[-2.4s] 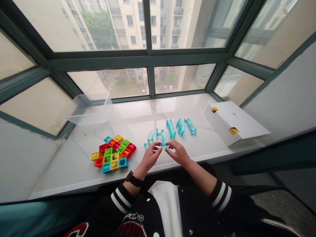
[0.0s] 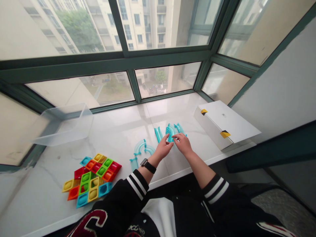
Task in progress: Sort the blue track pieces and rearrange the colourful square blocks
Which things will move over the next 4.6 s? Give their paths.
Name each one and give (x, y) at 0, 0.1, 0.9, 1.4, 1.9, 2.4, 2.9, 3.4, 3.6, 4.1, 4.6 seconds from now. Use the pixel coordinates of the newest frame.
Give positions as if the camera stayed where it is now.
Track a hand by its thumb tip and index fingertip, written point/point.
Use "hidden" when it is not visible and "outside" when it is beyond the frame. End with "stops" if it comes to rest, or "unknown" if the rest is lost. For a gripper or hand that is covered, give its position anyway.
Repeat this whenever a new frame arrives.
curved translucent blue track piece: (149, 149) (149, 149) (149, 149) (149, 149) (151, 151) (152, 163) (150, 174) (148, 163) (147, 161) (148, 159) (159, 142)
straight translucent blue track piece: (134, 164) (134, 164) (134, 164) (134, 164) (135, 172) (133, 171) (133, 171) (132, 169) stops
left hand: (173, 142)/(170, 133) (173, 142)/(170, 133) (173, 143)/(169, 134) (128, 145)/(128, 139) (139, 186)/(142, 177) (137, 185)/(139, 175) (138, 184)/(139, 172) (138, 182)/(140, 173) (140, 181)/(142, 171) (146, 180)/(147, 167) (160, 164)/(160, 151)
right hand: (175, 139)/(172, 138) (175, 139)/(172, 137) (175, 140)/(172, 136) (174, 152)/(170, 152) (156, 164)/(152, 156) (157, 172)/(155, 172) (155, 172)/(162, 176) (154, 172)/(155, 170) (154, 173)/(153, 170) (153, 170)/(151, 169) (166, 155)/(164, 154)

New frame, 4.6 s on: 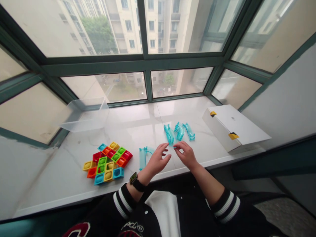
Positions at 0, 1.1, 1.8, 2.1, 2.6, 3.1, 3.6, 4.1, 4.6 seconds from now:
curved translucent blue track piece: (170, 136) (180, 128) (180, 129) (180, 129) (180, 130) stops
curved translucent blue track piece: (150, 151) (150, 151) (150, 151) (150, 151) (150, 151) (150, 151) (152, 152) (157, 154) (162, 153)
left hand: (170, 155)/(170, 144) (183, 139)/(179, 130) (183, 139)/(179, 130) (182, 138)/(179, 130) (183, 138)/(179, 130) (154, 140)/(152, 133) (146, 173)/(147, 163) (149, 174)/(149, 164) (149, 172)/(148, 162)
right hand: (176, 148)/(173, 147) (185, 134)/(183, 134) (185, 134)/(182, 133) (185, 135)/(182, 131) (185, 135)/(183, 130) (182, 151)/(181, 149) (159, 161)/(156, 158) (166, 161)/(163, 160) (171, 162)/(167, 161)

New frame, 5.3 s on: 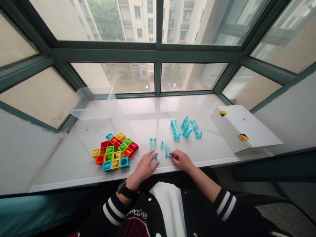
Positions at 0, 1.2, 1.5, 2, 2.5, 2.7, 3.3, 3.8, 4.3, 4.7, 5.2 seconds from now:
curved translucent blue track piece: (167, 148) (171, 139) (179, 130) (190, 120) (188, 121) (188, 122) (187, 122) (187, 124) (188, 127) stops
left hand: (158, 162)/(158, 154) (169, 156)/(168, 148) (181, 149)/(181, 141) (195, 136)/(194, 130) (193, 134)/(193, 129) (193, 134)/(192, 129) (193, 134)/(192, 129) (191, 133)/(191, 128) (161, 126)/(161, 122) (143, 147)/(144, 145) (151, 155)/(151, 153)
right hand: (174, 158)/(169, 156) (175, 152)/(173, 151) (186, 142)/(183, 141) (195, 130)/(193, 129) (193, 129)/(191, 128) (193, 129)/(191, 128) (193, 129)/(191, 128) (193, 130)/(192, 124) (193, 140)/(192, 137) (166, 153)/(162, 148) (158, 161)/(154, 155)

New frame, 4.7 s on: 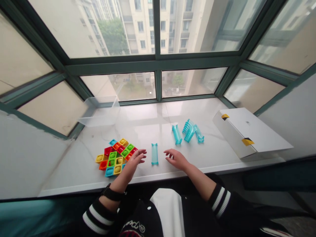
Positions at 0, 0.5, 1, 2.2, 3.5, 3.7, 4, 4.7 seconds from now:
straight translucent blue track piece: (155, 154) (155, 154) (167, 153) (167, 149) (177, 132) stops
left hand: (144, 153)/(146, 150) (152, 161)/(152, 159) (163, 165)/(165, 160) (183, 169)/(182, 170) (180, 150)/(181, 141) stops
right hand: (168, 158)/(164, 153) (160, 167)/(156, 160) (174, 162)/(170, 158) (174, 157)/(170, 155) (182, 139)/(179, 135) stops

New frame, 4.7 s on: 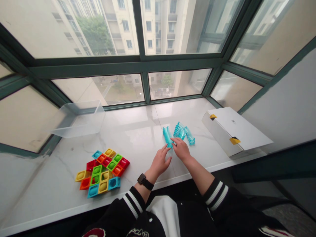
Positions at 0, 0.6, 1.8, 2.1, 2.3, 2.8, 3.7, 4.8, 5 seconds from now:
cluster of colourful square blocks: (102, 172) (102, 172) (102, 172) (102, 172) (102, 172) (103, 172) (110, 170) (138, 166) (137, 167)
blue square block: (114, 183) (114, 183) (114, 183) (114, 183) (114, 183) (114, 183) (122, 180) (152, 174) (151, 175)
left hand: (170, 158)/(171, 148) (170, 157)/(171, 149) (170, 158)/(171, 149) (162, 157)/(162, 149) (144, 153)/(144, 145) (108, 168)/(103, 162) (119, 167)/(110, 159) (137, 167)/(132, 157) (137, 164)/(134, 154)
right hand: (173, 143)/(170, 138) (173, 143)/(170, 139) (175, 147)/(173, 139) (179, 157)/(177, 151) (180, 159)/(178, 155) (179, 159)/(177, 158) stops

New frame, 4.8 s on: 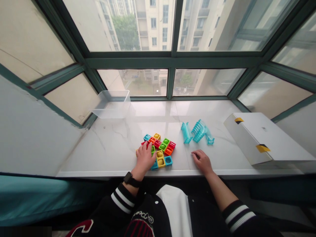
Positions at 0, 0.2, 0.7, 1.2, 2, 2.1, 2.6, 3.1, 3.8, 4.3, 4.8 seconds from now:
blue square block: (168, 161) (168, 161) (169, 159) (171, 159) (177, 152) (174, 153) (169, 152) (174, 155) (182, 153) (201, 150) (201, 149)
left hand: (155, 152)/(152, 143) (156, 149)/(154, 141) (162, 153)/(162, 144) (165, 155)/(168, 148) (164, 152)/(165, 140) (165, 157)/(166, 146) (167, 157)/(166, 151) (170, 155)/(170, 153) (168, 155)/(167, 151) (161, 160)/(162, 151) (159, 162)/(160, 152)
right hand: (194, 154)/(192, 154) (194, 154)/(192, 155) (172, 165)/(169, 160) (174, 164)/(171, 163) (179, 155)/(177, 153) (177, 155)/(175, 153) (175, 159)/(174, 147) (173, 163)/(172, 148) (179, 160)/(182, 146) (198, 154)/(203, 146) (198, 153)/(202, 145)

